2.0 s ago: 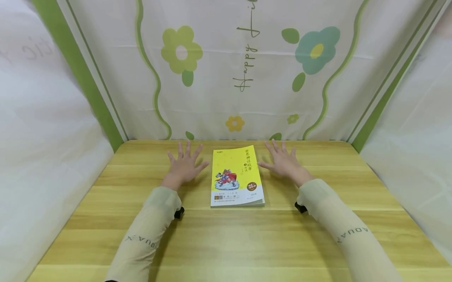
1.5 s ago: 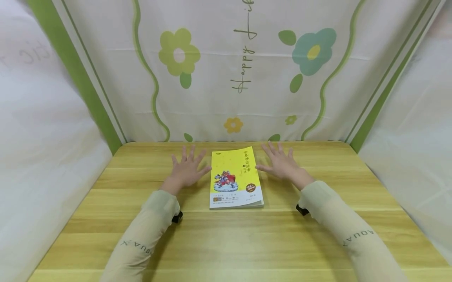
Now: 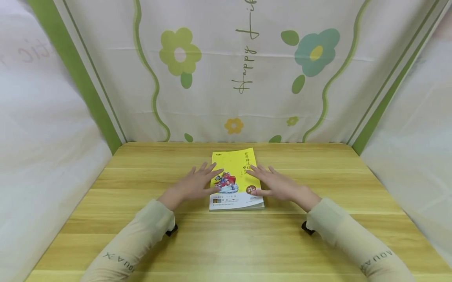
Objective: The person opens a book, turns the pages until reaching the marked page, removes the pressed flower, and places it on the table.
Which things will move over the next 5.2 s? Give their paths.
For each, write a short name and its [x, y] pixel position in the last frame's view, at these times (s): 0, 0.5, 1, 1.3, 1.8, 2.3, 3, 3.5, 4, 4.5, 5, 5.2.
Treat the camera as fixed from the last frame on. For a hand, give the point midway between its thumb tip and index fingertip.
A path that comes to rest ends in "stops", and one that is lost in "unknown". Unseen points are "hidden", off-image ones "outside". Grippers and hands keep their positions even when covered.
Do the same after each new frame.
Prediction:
left hand: [222, 181] [228, 192] [232, 201] [231, 202] [233, 201] [238, 202] [239, 204] [239, 194] [241, 186] [233, 170] [229, 170] [227, 174]
right hand: [249, 183] [252, 197] [254, 201] [253, 200] [253, 198] [251, 195] [250, 192] [258, 181] [252, 197] [251, 202] stops

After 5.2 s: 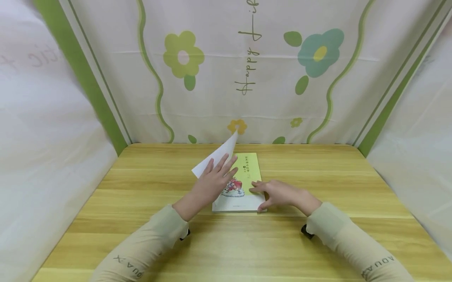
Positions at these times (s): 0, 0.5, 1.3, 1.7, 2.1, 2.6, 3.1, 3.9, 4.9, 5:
yellow paperback book: [234, 180] [229, 180] [224, 180] stops
left hand: [229, 175] [224, 176] [211, 180] [211, 179] [211, 181] [211, 181] [211, 181] [211, 180] [213, 170] [214, 173]
right hand: [254, 203] [254, 204] [257, 201] [257, 196] [256, 193] [255, 178] [252, 169] [230, 181] [212, 192] [212, 193]

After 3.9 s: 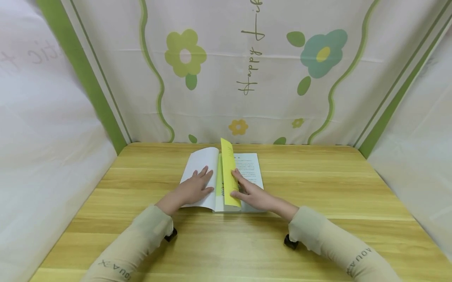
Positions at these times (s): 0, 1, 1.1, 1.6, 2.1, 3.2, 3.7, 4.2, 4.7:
left hand: [212, 180] [214, 171] [215, 174] stops
right hand: [231, 182] [214, 192] [213, 194] [225, 191] [247, 205] [251, 205] [259, 204] [258, 197] [257, 186]

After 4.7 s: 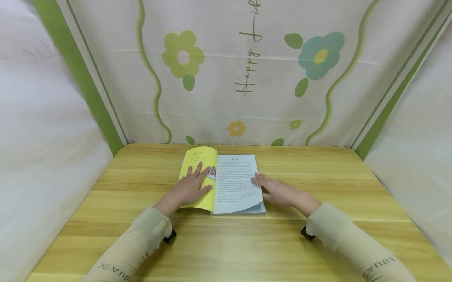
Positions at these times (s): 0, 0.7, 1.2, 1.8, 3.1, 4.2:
right hand: [255, 188] [255, 175] [242, 176] [227, 192] [216, 196] [244, 207]

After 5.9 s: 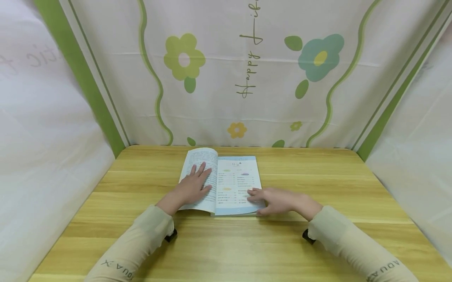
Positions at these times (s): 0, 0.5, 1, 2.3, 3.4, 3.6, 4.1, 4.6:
right hand: [252, 208] [257, 200] [257, 199] [243, 175] [219, 196] [216, 195] [214, 197] [221, 202]

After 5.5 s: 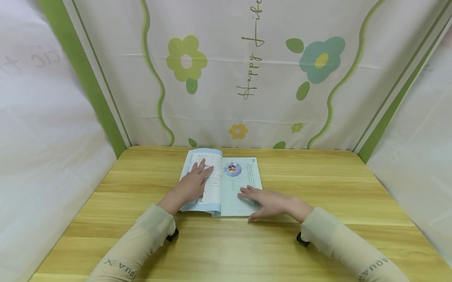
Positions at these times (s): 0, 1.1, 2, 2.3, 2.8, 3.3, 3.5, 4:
right hand: [243, 209] [257, 205] [255, 179] [253, 174] [240, 181] [230, 189] [229, 191] [224, 192]

